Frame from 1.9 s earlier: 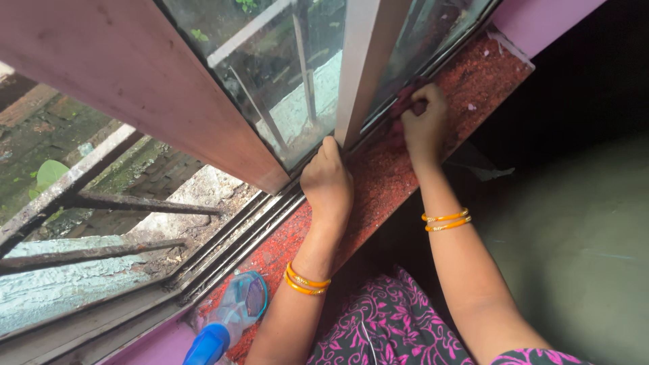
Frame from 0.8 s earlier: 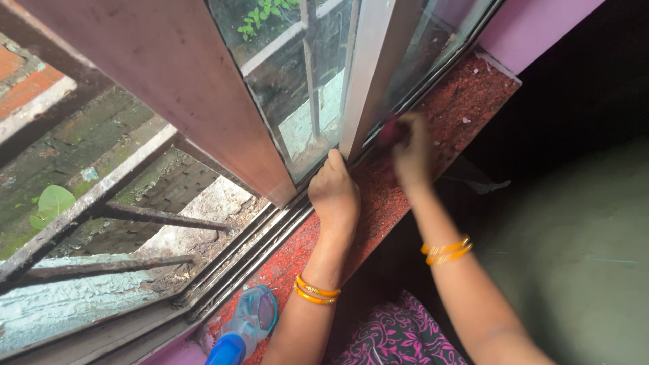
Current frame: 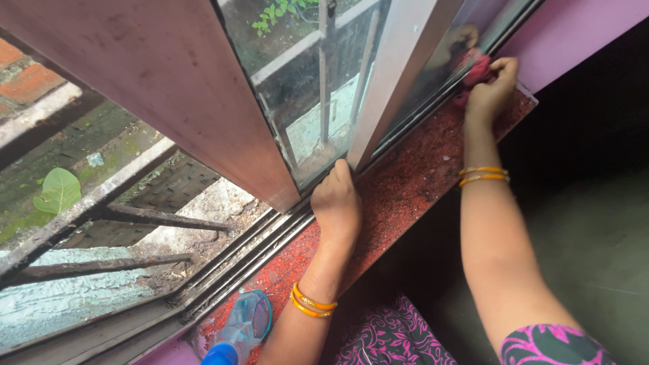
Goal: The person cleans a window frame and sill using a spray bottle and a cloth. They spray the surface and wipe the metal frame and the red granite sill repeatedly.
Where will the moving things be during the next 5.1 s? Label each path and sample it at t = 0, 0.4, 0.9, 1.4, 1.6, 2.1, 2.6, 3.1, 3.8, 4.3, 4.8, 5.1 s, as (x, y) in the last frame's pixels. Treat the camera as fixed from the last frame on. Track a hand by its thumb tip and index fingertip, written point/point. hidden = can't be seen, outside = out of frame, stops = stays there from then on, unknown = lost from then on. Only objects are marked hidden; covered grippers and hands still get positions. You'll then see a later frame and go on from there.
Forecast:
dark red cloth: (477, 73) (448, 103) (380, 162) (476, 78) (492, 68) (433, 112) (370, 172) (441, 111) (434, 111) (463, 84) (494, 57) (498, 55)
left hand: (341, 177)/(345, 176) (340, 178)/(344, 175) (345, 176)/(347, 176) (342, 177)/(346, 176) (341, 179)/(345, 175) (343, 177)/(347, 173) (349, 176)/(348, 173) (344, 177)/(349, 175) (343, 177)/(347, 175) (343, 178)/(347, 176) (340, 184)/(343, 180) (342, 191)/(343, 188)
right hand: (483, 85)/(491, 69) (453, 112)/(455, 91) (395, 168)/(390, 148) (479, 90)/(478, 76) (498, 69)/(496, 57) (444, 124)/(441, 104) (383, 175)/(377, 166) (447, 111)/(447, 104) (426, 112)/(454, 97) (460, 79)/(486, 65) (489, 59)/(507, 46) (491, 61)/(516, 46)

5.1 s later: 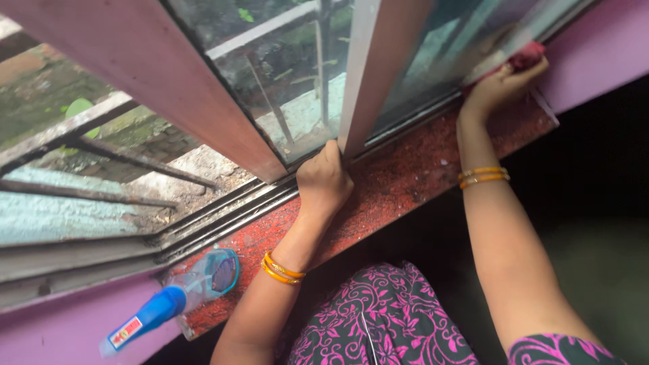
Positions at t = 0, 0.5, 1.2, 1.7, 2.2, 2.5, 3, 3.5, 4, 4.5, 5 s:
dark red cloth: (521, 59) (497, 77) (363, 178) (505, 91) (411, 145) (380, 183) (437, 174) (356, 186) (499, 102) (487, 105) (351, 184)
left hand: (335, 160)/(337, 156) (334, 175)/(334, 168) (329, 183)/(327, 178) (328, 181)/(327, 175) (328, 181)/(327, 175) (329, 183)/(325, 178) (332, 184)/(323, 179) (330, 183)/(325, 177) (326, 185)/(324, 178) (329, 181)/(324, 174) (335, 184)/(327, 176)
right hand: (513, 64)/(541, 52) (492, 80)/(519, 63) (382, 177)/(374, 170) (517, 99)/(510, 89) (423, 146)/(416, 140) (383, 186)/(382, 176) (450, 164)/(442, 144) (367, 186)/(366, 181) (506, 101)/(508, 93) (492, 103)/(504, 81) (362, 184)/(358, 165)

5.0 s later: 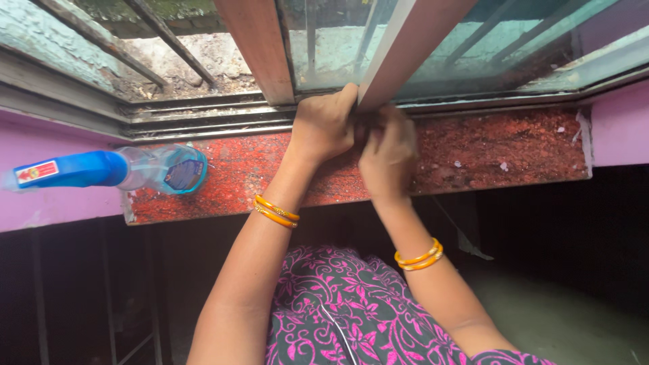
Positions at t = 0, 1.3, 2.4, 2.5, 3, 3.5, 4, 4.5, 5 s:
dark red cloth: (368, 125) (430, 118) (534, 98) (484, 103) (444, 76) (439, 77) (378, 118) (535, 11) (393, 108)
right hand: (379, 131)/(387, 106) (436, 123)/(443, 111) (528, 97)/(557, 93) (472, 103)/(503, 94) (458, 52)/(492, 52) (434, 70)/(467, 74) (392, 118)/(396, 111) outside (399, 104)/(406, 101)

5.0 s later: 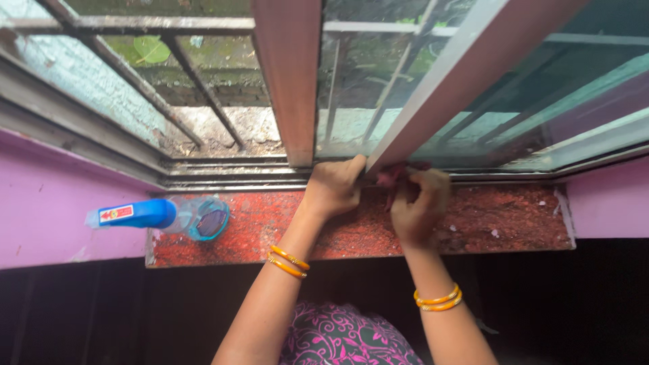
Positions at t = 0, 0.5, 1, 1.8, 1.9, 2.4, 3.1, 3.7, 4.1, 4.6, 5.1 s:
dark red cloth: (400, 178) (516, 179) (450, 179) (588, 172) (582, 170) (428, 161) (425, 162) (387, 185) (388, 185) (390, 186) (439, 128)
left hand: (358, 179)/(357, 171) (362, 179)/(362, 171) (365, 178)/(366, 169) (363, 178)/(364, 171) (362, 178)/(364, 170) (356, 179)/(358, 170) (354, 179)/(356, 172) (356, 183)/(359, 172) (361, 182)/(361, 172) (375, 179)/(366, 168) (376, 183)/(361, 172)
right hand: (405, 175)/(411, 174) (533, 182)/(544, 174) (447, 172)/(468, 171) (582, 171)/(606, 172) (578, 162)/(599, 166) (422, 146)/(451, 153) (430, 157)/(434, 155) (401, 185)/(401, 175) (400, 184)/(403, 173) (399, 183)/(402, 174) (452, 135)/(454, 128)

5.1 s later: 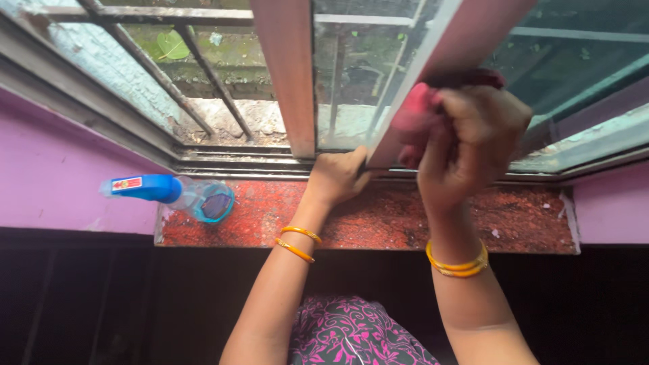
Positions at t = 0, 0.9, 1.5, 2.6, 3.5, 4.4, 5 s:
dark red cloth: (431, 114) (502, 27) (378, 151) (492, 85) outside (527, 66) (423, 141)
right hand: (443, 121)/(444, 114) (437, 55)/(439, 49) (383, 141)/(379, 148) (487, 79)/(506, 88) outside (492, 67)/(582, 79) (420, 149)/(423, 152)

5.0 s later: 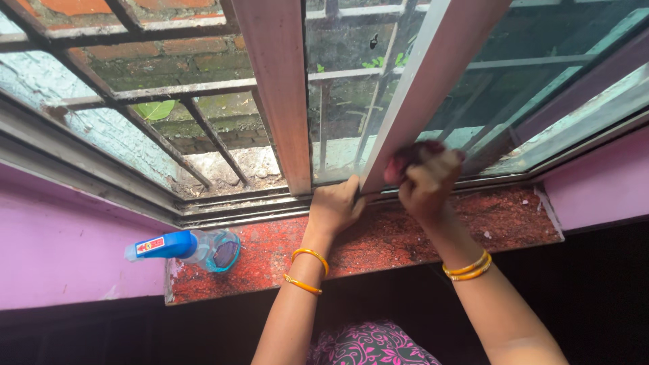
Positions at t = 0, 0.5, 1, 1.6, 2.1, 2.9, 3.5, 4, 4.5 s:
dark red cloth: (411, 162) (432, 190) (527, 182) (421, 202) (363, 217) (302, 158) (327, 195) (322, 210) (321, 211)
left hand: (368, 196)/(354, 190) (367, 190)/(352, 190) (368, 190)/(354, 189) (368, 191)/(355, 190) (365, 196)/(348, 201) (273, 182)/(295, 182) (277, 166)/(310, 172) (285, 134)/(321, 144) (320, 224)/(306, 201)
right hand: (409, 170)/(413, 172) (403, 201)/(391, 196) (535, 185)/(537, 172) (432, 204)/(437, 190) (361, 221)/(362, 205) (297, 159)/(310, 158) (324, 199)/(312, 193) (334, 213)/(327, 204) (343, 221)/(333, 192)

